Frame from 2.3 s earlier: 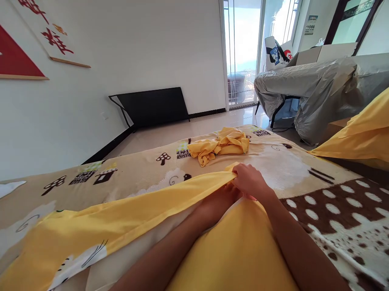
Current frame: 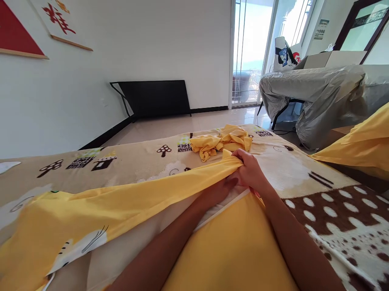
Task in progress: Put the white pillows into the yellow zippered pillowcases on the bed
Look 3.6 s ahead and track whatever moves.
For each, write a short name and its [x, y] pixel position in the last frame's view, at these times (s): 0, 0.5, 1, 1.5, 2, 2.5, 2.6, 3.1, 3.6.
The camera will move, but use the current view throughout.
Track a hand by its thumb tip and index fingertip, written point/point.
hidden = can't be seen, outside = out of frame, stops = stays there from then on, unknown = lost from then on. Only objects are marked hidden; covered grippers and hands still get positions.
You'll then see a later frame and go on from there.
yellow zippered pillowcase: [161, 196] [156, 200] [155, 201] [157, 197] [160, 194] [160, 195] [161, 196] [159, 197] [155, 198]
left hand: [238, 177]/[240, 165] [230, 171]/[231, 164] unknown
right hand: [242, 169]/[233, 162] [238, 173]/[230, 171] [235, 174]/[229, 169] [239, 170]/[229, 163] [240, 168]/[230, 161] [244, 172]/[236, 173] [245, 173]/[235, 172] [240, 173]/[232, 171] [238, 172]/[231, 172]

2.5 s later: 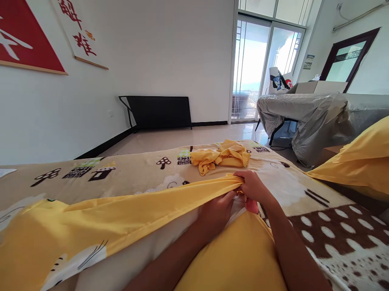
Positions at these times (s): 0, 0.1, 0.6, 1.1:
left hand: [234, 198]/[242, 191] [236, 200]/[244, 195] [234, 195]/[236, 185] [232, 193]/[231, 181]

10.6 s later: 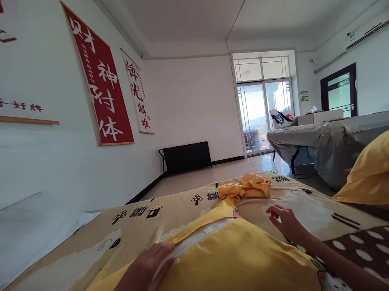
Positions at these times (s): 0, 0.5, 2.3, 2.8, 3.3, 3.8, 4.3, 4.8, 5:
yellow zippered pillowcase: [213, 255] [225, 246] [218, 228] [216, 223] [212, 235] [232, 223] [231, 222] [218, 225] [215, 230]
white pillow: [194, 238] [174, 257] hidden hidden [216, 266] [222, 266] outside [205, 266] [205, 268]
left hand: [182, 254]/[186, 253] [218, 243]/[219, 243] unknown
right hand: [270, 220]/[267, 220] [253, 256]/[248, 237] [278, 275]/[289, 287] [268, 245]/[270, 257] [305, 267]/[304, 271] [291, 238]/[293, 244] [287, 226]/[284, 233] [272, 221]/[275, 227] [276, 244]/[273, 234]

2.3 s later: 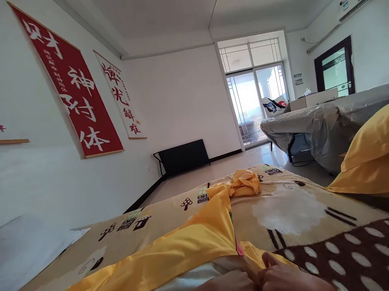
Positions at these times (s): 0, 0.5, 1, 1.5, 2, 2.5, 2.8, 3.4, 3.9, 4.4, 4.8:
yellow zippered pillowcase: [188, 244] [177, 245] [187, 251] [203, 238] [199, 238] [186, 243] [190, 244] [198, 246] [197, 248] stops
white pillow: hidden hidden [188, 288] [197, 286] outside [180, 286] [179, 290] outside outside [198, 283] [192, 290]
right hand: outside [237, 269]/[240, 283] [288, 283]/[287, 287] [269, 253]/[271, 260] [262, 240]/[261, 246] [248, 231]/[253, 236] [257, 255]/[255, 242] [266, 252]/[262, 242] [274, 256]/[266, 248] [274, 250]/[270, 251] [281, 257]/[272, 249]

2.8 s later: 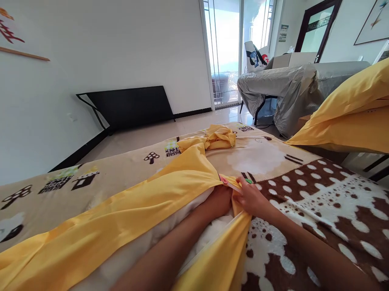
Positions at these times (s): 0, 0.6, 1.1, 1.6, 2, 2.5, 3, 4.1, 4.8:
yellow zippered pillowcase: [164, 198] [176, 198] [174, 200] [173, 200] [171, 202] [166, 204] [165, 206] [157, 216] [156, 216]
white pillow: [155, 237] [198, 244] [198, 244] [180, 226] [172, 232] [165, 237] [159, 246] [150, 256] [149, 257]
left hand: [235, 197]/[241, 188] [235, 202]/[247, 192] [229, 200]/[238, 199] [245, 197]/[251, 200] [244, 192]/[250, 187] [238, 190]/[246, 184] [236, 189]/[243, 187] [236, 191]/[242, 191] [236, 194]/[244, 188]
right hand: [236, 195]/[234, 186] [247, 192]/[243, 185] [250, 193]/[243, 189] [251, 189]/[247, 190] [254, 193]/[246, 189] [238, 185]/[234, 183] [245, 190]/[241, 192] [240, 189]/[237, 185] [239, 187]/[238, 187]

